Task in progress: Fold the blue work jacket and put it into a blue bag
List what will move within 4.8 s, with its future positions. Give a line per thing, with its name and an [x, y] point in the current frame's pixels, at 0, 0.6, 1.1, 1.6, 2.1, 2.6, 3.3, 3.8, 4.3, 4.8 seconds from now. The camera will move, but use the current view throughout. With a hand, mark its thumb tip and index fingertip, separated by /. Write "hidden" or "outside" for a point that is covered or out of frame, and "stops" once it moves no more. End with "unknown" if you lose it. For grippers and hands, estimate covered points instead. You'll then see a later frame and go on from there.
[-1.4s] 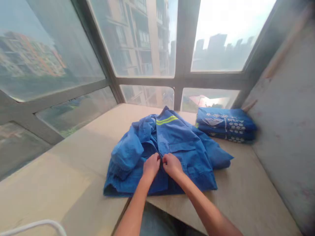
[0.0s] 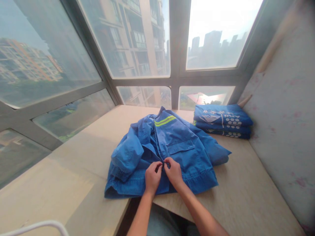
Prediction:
blue work jacket with yellow stripes: [162, 151] [162, 153] [162, 152] [163, 153] [162, 151] [162, 153] [161, 160] [160, 163] [159, 163] [164, 164]
left hand: [161, 166]/[163, 165] [159, 167]/[162, 165] [158, 165]/[160, 164] [159, 164]/[159, 165] [157, 166]/[157, 164] [159, 165]/[161, 164] [150, 167]/[153, 164] [137, 160]/[133, 153] [154, 159]/[154, 160] [165, 154]/[164, 153]
right hand: [166, 164]/[163, 163] [163, 166]/[159, 167] [164, 165]/[160, 164] [162, 166]/[159, 166] [160, 163]/[160, 166] [168, 164]/[166, 166] [168, 163]/[166, 164] [162, 160]/[163, 156] [165, 158]/[163, 158] [169, 156]/[166, 155]

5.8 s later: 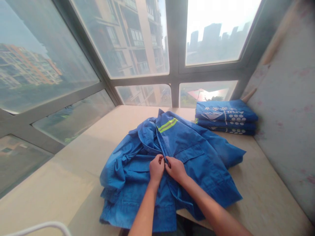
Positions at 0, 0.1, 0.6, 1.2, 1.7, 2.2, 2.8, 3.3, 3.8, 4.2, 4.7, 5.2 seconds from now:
left hand: [163, 159]/[164, 158] [163, 160]/[165, 158] [164, 159]/[164, 159] [165, 159]/[164, 158] [165, 161]/[165, 159] [164, 159]/[163, 161] [162, 158]/[160, 157] [163, 158]/[162, 157] [149, 155]/[147, 152] [152, 148]/[153, 147] [157, 146]/[156, 147] [163, 142]/[164, 142]
right hand: [167, 165]/[164, 159] [166, 164]/[164, 159] [167, 161]/[165, 158] [168, 163]/[165, 157] [165, 157]/[164, 159] [166, 159]/[164, 159] [166, 159]/[165, 160] [166, 157]/[165, 159] [165, 159]/[165, 160] [159, 146]/[158, 143] [162, 149]/[159, 146] [166, 143]/[165, 143]

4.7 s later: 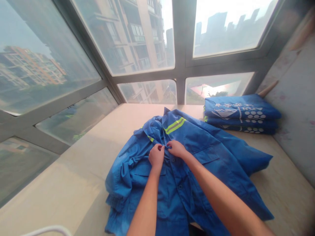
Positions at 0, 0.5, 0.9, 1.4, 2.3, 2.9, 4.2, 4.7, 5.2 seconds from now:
blue work jacket with yellow stripes: [172, 170] [176, 169] [176, 169] [176, 169] [176, 171] [176, 171] [174, 169] [176, 166] [175, 165]
left hand: [164, 147]/[163, 147] [171, 143]/[172, 142] [171, 143]/[171, 143] [171, 144]/[172, 143] [171, 146]/[171, 146] [171, 145]/[170, 146] [158, 137]/[157, 134] [161, 131]/[160, 130] [165, 125]/[166, 124]
right hand: [169, 149]/[166, 146] [175, 143]/[173, 143] [175, 144]/[173, 143] [174, 145]/[170, 143] [172, 144]/[171, 146] [173, 145]/[171, 146] [166, 134]/[167, 135] [172, 129]/[170, 128] [170, 126]/[168, 125]

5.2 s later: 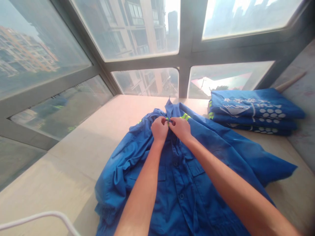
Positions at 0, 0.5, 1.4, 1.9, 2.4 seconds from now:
left hand: [165, 122]/[166, 120] [165, 125]/[168, 123] [167, 125]/[167, 126] stops
right hand: [171, 123]/[169, 122] [170, 126]/[168, 126] [170, 131]/[166, 129] [171, 131]/[166, 126] [171, 133]/[167, 128]

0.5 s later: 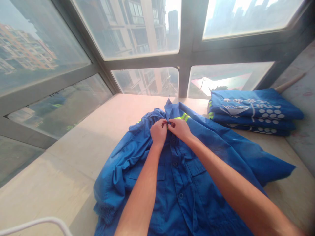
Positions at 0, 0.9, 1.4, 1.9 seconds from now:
right hand: [170, 125]/[168, 126] [170, 130]/[166, 128] [171, 130]/[166, 126] [171, 133]/[166, 128]

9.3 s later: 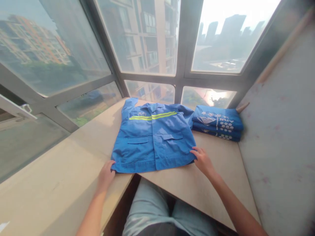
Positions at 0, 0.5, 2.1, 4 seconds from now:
blue work jacket with yellow stripes: [154, 134] [153, 139] [141, 146] [144, 140]
left hand: [114, 171]/[117, 164] [105, 178]/[111, 172] [142, 166]/[145, 157] [151, 150]/[152, 145]
right hand: [197, 158]/[189, 152] [196, 166]/[189, 160] [184, 138]/[185, 138] [175, 132]/[175, 135]

